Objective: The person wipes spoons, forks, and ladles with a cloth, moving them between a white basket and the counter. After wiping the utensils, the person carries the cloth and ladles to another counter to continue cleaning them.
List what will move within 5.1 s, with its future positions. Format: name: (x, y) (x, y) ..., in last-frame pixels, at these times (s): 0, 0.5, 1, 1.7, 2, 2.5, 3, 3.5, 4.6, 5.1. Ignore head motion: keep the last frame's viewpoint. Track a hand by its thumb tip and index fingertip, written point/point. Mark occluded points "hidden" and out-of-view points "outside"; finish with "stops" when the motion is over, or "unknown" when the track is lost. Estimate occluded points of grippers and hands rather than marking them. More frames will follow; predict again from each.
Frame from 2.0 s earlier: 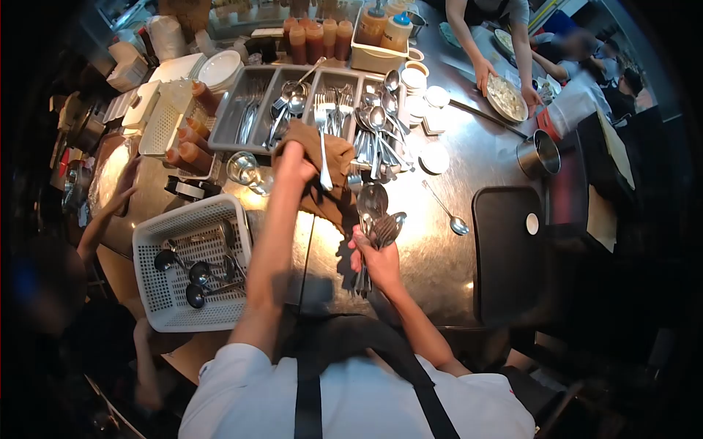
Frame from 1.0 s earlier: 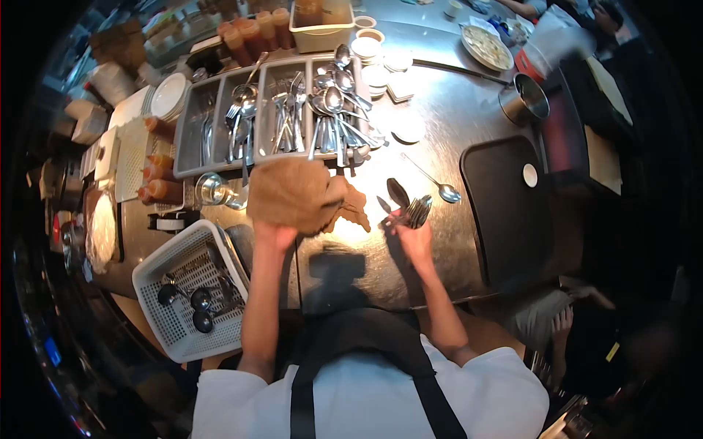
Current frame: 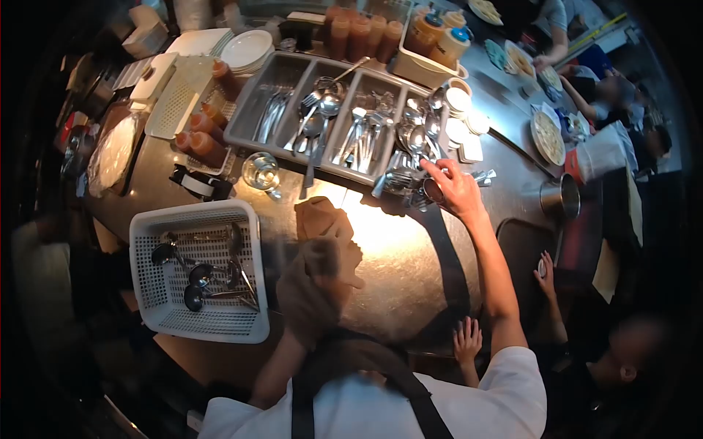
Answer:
brown cloth: (319, 269) (315, 271) (308, 285) (324, 228) (339, 242) (342, 251) (342, 251) (342, 251) (344, 267) (344, 269)
bunch of spoons and forks: (423, 183) (336, 80) (383, 69) (406, 181) (412, 250) (439, 292) (409, 303) (435, 301) (408, 287) (422, 284)
left hand: (333, 277)/(312, 251) (329, 293)/(319, 268) (325, 297)/(315, 273) (337, 240)/(330, 225) (350, 217)/(340, 220) (382, 106)/(378, 104) (432, 103)/(419, 108) (337, 258)/(323, 257) (349, 274)/(357, 258) (347, 290)/(353, 274)
right hand: (437, 191)/(432, 167) (368, 87)/(351, 76) (384, 93)/(385, 87) (388, 183)/(385, 194) (398, 245)/(391, 249) (426, 303)/(418, 297) (401, 319)/(394, 310) (421, 314)/(413, 302) (384, 308)/(379, 302) (399, 296)/(395, 296)

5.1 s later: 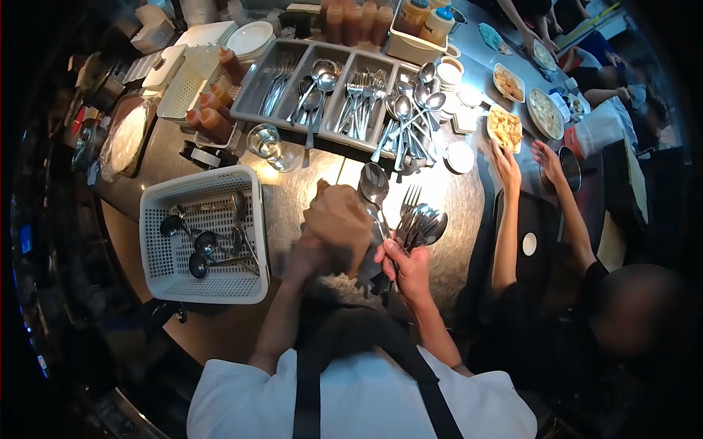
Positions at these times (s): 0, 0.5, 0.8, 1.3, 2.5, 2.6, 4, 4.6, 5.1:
brown cloth: (338, 223) (360, 190) (388, 226) (395, 192) (367, 151) (358, 147) (340, 168) (338, 210) (357, 208)
bunch of spoons and forks: (411, 230) (400, 240) (431, 222) (449, 206) (415, 184) (424, 180) (398, 179) (361, 225) (385, 215)
left hand: (339, 237)/(345, 223) (352, 203)/(353, 190) (381, 210)/(395, 208) (403, 172)/(419, 174) (356, 105)/(372, 109) (338, 110)/(362, 113) (314, 158)/(329, 145) (339, 220)/(339, 197) (371, 219)/(364, 199)
right hand: (389, 243)/(385, 243) (372, 258)/(370, 265) (408, 233)/(399, 237) (432, 212)/(420, 211) (412, 189)/(395, 198) (427, 187)/(408, 193) (386, 192)/(380, 191) (352, 241)/(358, 232) (392, 251)/(387, 249)

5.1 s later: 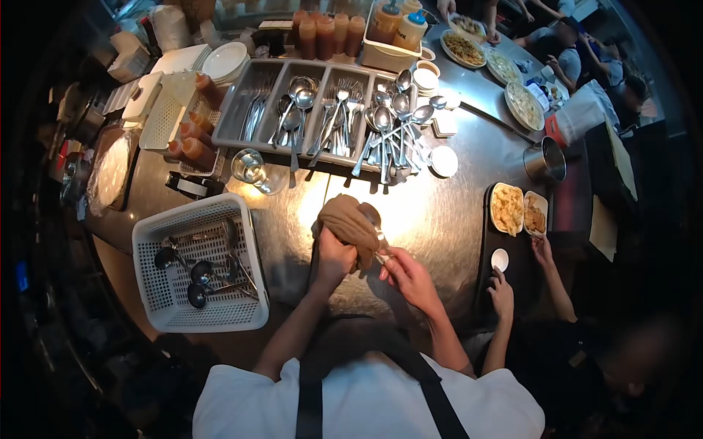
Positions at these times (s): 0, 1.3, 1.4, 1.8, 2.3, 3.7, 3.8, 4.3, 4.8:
brown cloth: (347, 225) (311, 236) stops
bunch of spoons and forks: (376, 230) (464, 94) hidden hidden hidden hidden hidden hidden hidden
white plastic basket: (199, 264) (199, 264) (199, 264) (199, 264) (199, 264) (197, 266) (199, 265) (211, 272) (211, 272)
table knife: hidden hidden hidden hidden hidden (215, 255) (217, 257) (222, 254) (226, 300)
left hand: (362, 236)/(354, 217) (380, 213)/(373, 188) (385, 191)/(374, 162) (406, 175)/(397, 144) (395, 201)/(384, 169) (176, 294)/(174, 283) (170, 293)/(170, 286) (164, 251)/(165, 255) (167, 241)/(166, 241)
right hand: (386, 265)/(382, 264) (451, 104)/(450, 112) (448, 113)/(444, 121) (401, 125)/(409, 126) (400, 134)/(413, 129) (228, 294)/(230, 283) (226, 299)/(228, 286) (234, 275)/(239, 273) (212, 283)/(212, 283)

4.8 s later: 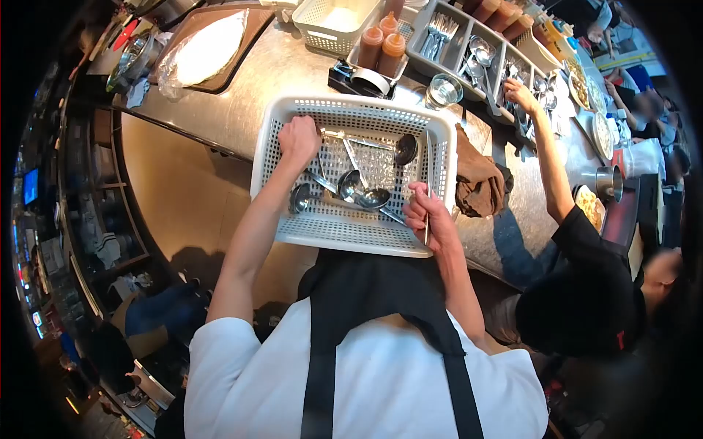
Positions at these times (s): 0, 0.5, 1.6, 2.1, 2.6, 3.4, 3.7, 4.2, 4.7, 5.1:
brown cloth: (479, 179) (479, 179) (448, 295) (358, 376) (343, 420) outside outside outside outside outside
table knife: (427, 211) (462, 168) (504, 406) outside outside outside outside outside outside hidden
long thin spoon: (346, 137) (385, 130) (491, 374) outside outside outside outside outside outside outside
left hand: (313, 132)/(307, 132) (378, 126)/(379, 123) (506, 332)/(512, 332) (360, 420)/(359, 418) outside outside outside outside outside outside
right hand: (420, 188)/(414, 188) (428, 176)/(429, 150) (488, 396)/(483, 382) outside outside outside outside outside outside outside

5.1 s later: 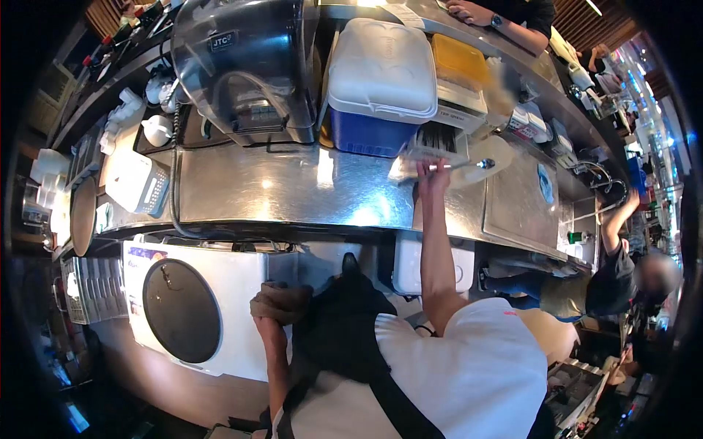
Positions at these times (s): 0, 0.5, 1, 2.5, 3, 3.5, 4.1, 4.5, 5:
brown cloth: (280, 301) (285, 296) (284, 306) outside outside outside outside outside outside
left hand: (267, 301)/(275, 294) (278, 291)/(284, 283) (294, 319)/(290, 321) outside outside outside outside outside outside
right hand: (445, 161)/(440, 158) (448, 157)/(457, 163) (412, 202)/(415, 204) outside outside outside outside outside outside

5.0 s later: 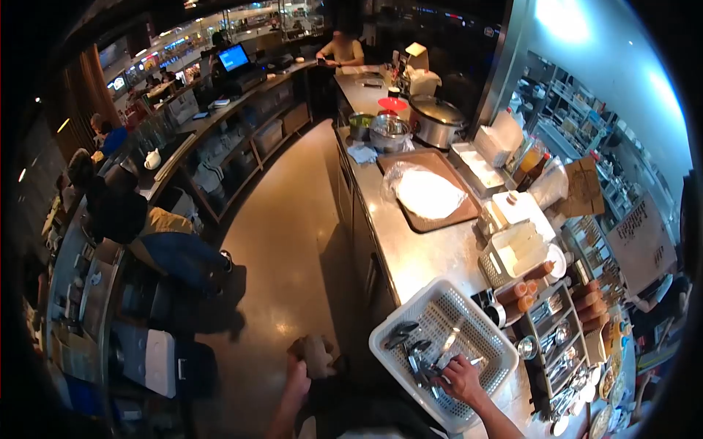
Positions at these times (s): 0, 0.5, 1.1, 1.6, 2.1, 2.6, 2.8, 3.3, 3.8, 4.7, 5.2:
brown cloth: (314, 354) (315, 357) (309, 353) (321, 354) (376, 363) (390, 350) (394, 338) (354, 342) outside hidden hidden
bunch of steel ladles: (420, 353) (422, 357) (425, 341) (424, 336) (439, 317) (462, 348) (470, 381) outside outside hidden hidden
left hand: (310, 355)/(313, 339) (310, 359)/(309, 343) (293, 351)/(301, 344) (302, 348)/(308, 340) (368, 386)/(381, 377) (410, 359)/(425, 344) (413, 358)/(432, 340) (345, 352)/(348, 346) outside unknown
right hand: (439, 376)/(445, 371) (431, 398)/(448, 364) (440, 342)/(455, 343) (417, 353)/(441, 336) (432, 335)/(436, 333) (462, 359)/(457, 365) (468, 385)/(467, 383) outside outside unknown

